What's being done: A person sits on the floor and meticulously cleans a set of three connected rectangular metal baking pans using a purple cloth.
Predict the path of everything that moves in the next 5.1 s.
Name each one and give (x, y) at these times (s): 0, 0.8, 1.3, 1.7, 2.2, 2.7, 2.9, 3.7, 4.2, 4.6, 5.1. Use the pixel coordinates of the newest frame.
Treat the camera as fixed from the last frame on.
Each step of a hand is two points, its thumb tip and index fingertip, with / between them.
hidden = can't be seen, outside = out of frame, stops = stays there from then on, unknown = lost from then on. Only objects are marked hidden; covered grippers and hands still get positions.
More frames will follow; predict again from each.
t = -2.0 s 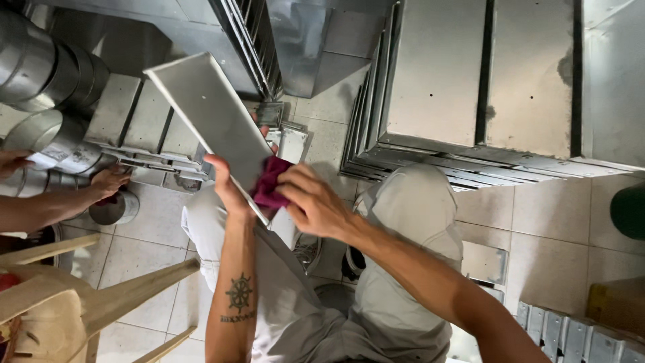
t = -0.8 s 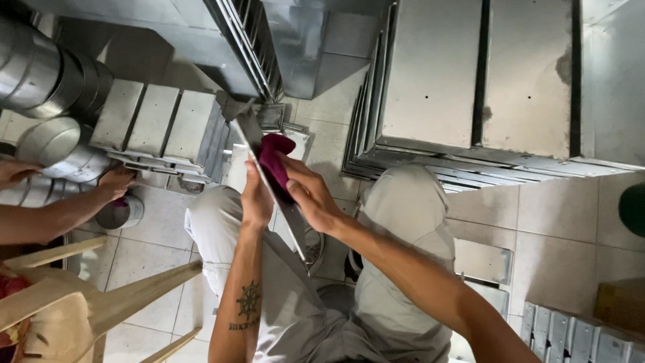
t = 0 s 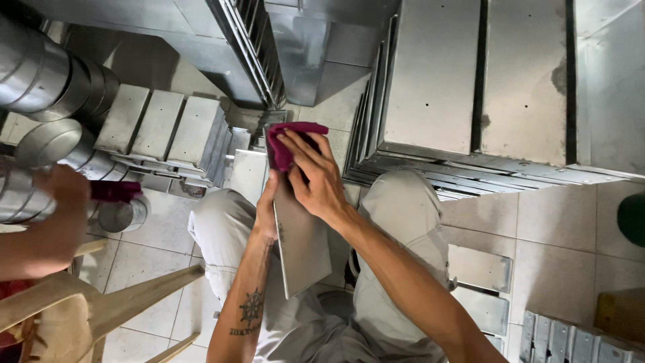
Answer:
purple cloth: (287, 142) (271, 160) (271, 141) (285, 189) (298, 154) (293, 151) (293, 147) (300, 144) (302, 151) (334, 221) (302, 235)
stained metal pan lid: (299, 214) (277, 197) (275, 193) (255, 180) (291, 200) (299, 209) (297, 211) (295, 209) (295, 203) (253, 179) (286, 160)
left hand: (292, 178)/(310, 165) (236, 180)/(284, 157) (242, 179)/(269, 151) (236, 178)/(262, 151) (262, 178)/(292, 158) (264, 175)/(305, 166) (259, 175)/(305, 175) (256, 174)/(305, 166) (261, 179)/(298, 166) (213, 170)/(233, 171) (276, 170)/(276, 142)
right hand: (296, 168)/(280, 142) (272, 196)/(259, 159) (255, 181)/(247, 140) (265, 202)/(256, 165) (283, 194)/(272, 156) (267, 178)/(250, 147) (268, 176)/(248, 151) (272, 173)/(250, 143) (291, 176)/(282, 141) (305, 215)/(301, 200) (298, 242)/(289, 211)

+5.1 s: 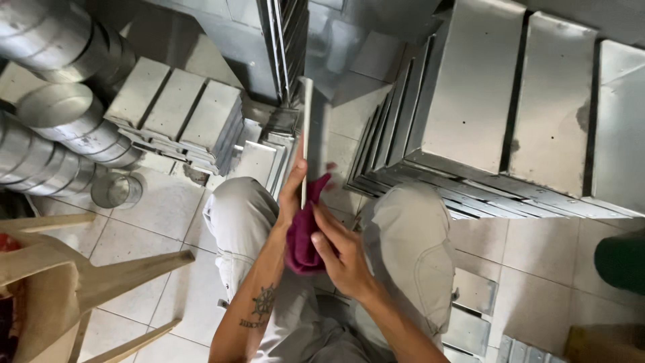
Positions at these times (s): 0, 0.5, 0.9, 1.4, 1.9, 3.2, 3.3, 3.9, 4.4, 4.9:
purple cloth: (305, 234) (302, 231) (357, 241) (322, 116) (342, 126) (284, 173) stops
stained metal pan lid: (314, 156) (299, 156) (287, 157) (325, 178) (324, 180) (246, 161) (262, 168) (517, 271) (576, 295) (588, 290)
left hand: (306, 165)/(304, 138) (278, 163)/(319, 151) (260, 160)/(309, 136) (300, 179)/(325, 175) (310, 194)/(320, 180) (255, 164)/(234, 143) (277, 173)/(242, 142) (494, 313)/(509, 273) outside/(565, 312) outside/(583, 307)
right hand: (320, 238)/(315, 206) (328, 214)/(320, 210) (387, 232)/(377, 228) (315, 176)/(315, 141) (331, 153)/(340, 120) (294, 216)/(290, 192) (296, 256)/(295, 213) (495, 342)/(523, 322) outside/(603, 335) outside/(631, 330)

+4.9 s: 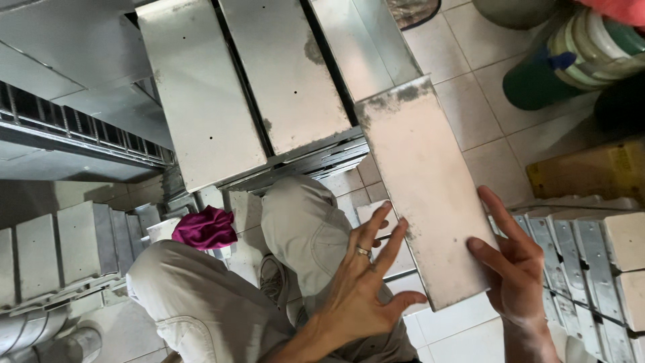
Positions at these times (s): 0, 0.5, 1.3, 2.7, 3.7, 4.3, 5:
stained metal pan lid: (425, 194) (433, 207) (408, 176) (409, 177) (316, 33) (321, 42) (303, 89)
left hand: (428, 304)/(406, 227) (438, 327)/(422, 249) (447, 305)/(410, 216) (452, 308)/(411, 223) (372, 128)/(349, 82) (183, 133)/(151, 114) (179, 156)/(187, 143)
right hand: (474, 249)/(487, 197) (489, 265)/(500, 211) (473, 227)/(483, 177) (475, 230)/(482, 180) (403, 66)/(396, 53) (410, 64)/(405, 70) (409, 105)/(403, 101)

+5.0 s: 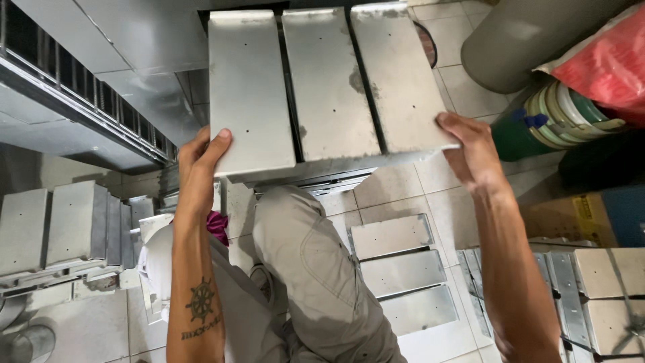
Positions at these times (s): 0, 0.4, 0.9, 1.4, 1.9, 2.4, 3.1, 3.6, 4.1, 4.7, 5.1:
stained metal pan lid: (400, 79) (483, 168) (537, 316) (449, 322) (430, 309) (431, 305) (416, 319) (416, 319) hidden hidden hidden
set of three connected metal baking pans: (329, 86) (400, 155) (498, 269) (425, 278) (411, 272) (414, 271) (406, 274) stops
left hand: (229, 138)/(233, 130) (274, 202)/(267, 159) (424, 215)/(435, 196) (370, 233)/(366, 235) (371, 237)/(357, 224) (367, 237)/(355, 230) (416, 235)/(415, 222) (273, 252)/(279, 232) (254, 258)/(254, 269) (210, 239)/(217, 248) (193, 248)/(185, 243)
right hand: (430, 127)/(424, 124) (512, 217)/(490, 201) outside/(511, 341) (431, 356)/(427, 351) (414, 332)/(411, 330) (424, 329)/(429, 333) (425, 297)/(422, 302) (245, 254)/(245, 256) (255, 234)/(255, 243) (214, 266)/(223, 265) (211, 262)/(214, 258)

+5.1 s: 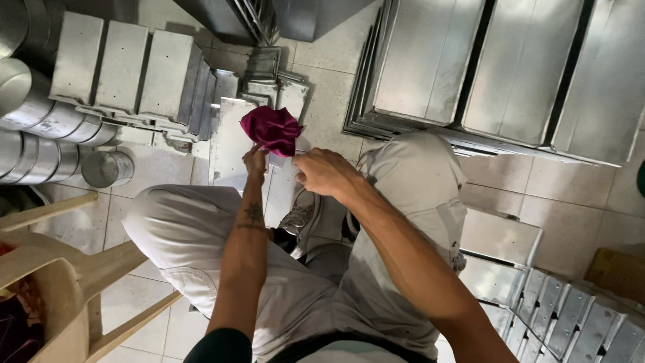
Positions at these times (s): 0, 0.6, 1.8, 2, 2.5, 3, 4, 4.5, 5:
purple cloth: (271, 129) (273, 127) (296, 151) (295, 139) (298, 133) (300, 123) (280, 124) (287, 147) (264, 94)
flat metal pan lid: (233, 143) (233, 143) (230, 138) (230, 138) (233, 138) (230, 128) (219, 91) (285, 77) (272, 96)
left hand: (274, 151)/(267, 142) (270, 133)/(275, 127) (252, 173)/(216, 152) (250, 172)/(216, 151) (245, 168)/(212, 150) (219, 153)/(215, 147) (219, 126)/(239, 118) (226, 103)/(302, 103) (225, 109)/(277, 95)
right hand: (299, 183)/(300, 178) (294, 175)/(292, 159) (286, 162)/(296, 151) (293, 156)/(302, 131) (291, 155)/(295, 120) (295, 146)/(306, 134) (297, 142)/(292, 137) (275, 182)/(262, 168) (250, 147)/(226, 113)

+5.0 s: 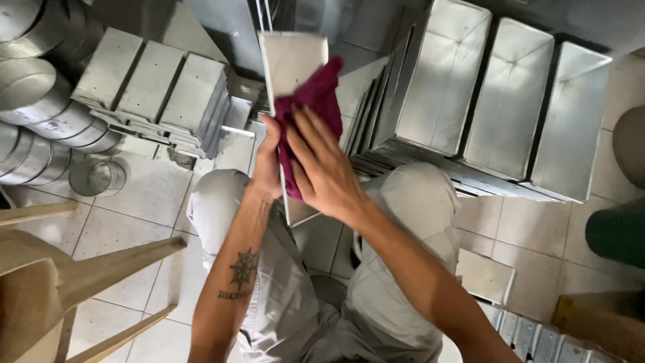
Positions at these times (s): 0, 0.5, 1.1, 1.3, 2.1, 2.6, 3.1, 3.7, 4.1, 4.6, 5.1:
purple cloth: (310, 116) (309, 148) (323, 152) (334, 129) (316, 126) (355, 90) (355, 91) (313, 116) (307, 136) (298, 173) (336, 99)
flat metal pan lid: (299, 123) (281, 111) (253, 98) (264, 99) (305, 105) (333, 142) (330, 144) (281, 102) (278, 94) (252, 88) (317, 116)
left hand: (271, 125)/(312, 120) (253, 108)/(306, 101) (226, 117)/(284, 85) (230, 116)/(291, 79) (299, 114)/(323, 98) (328, 137)/(336, 129) (335, 132)/(330, 134) (258, 110)/(295, 93) (251, 112)/(299, 83) (229, 111)/(275, 74) (295, 126)/(321, 113)
right hand: (297, 157)/(286, 125) (303, 175)/(296, 167) (326, 155)/(326, 148) (343, 137)/(343, 128) (315, 146)/(310, 121) (344, 118)/(352, 88) (346, 116)/(346, 91) (297, 158)/(293, 137) (302, 147)/(304, 135) (293, 176)/(294, 171) (317, 139)/(312, 108)

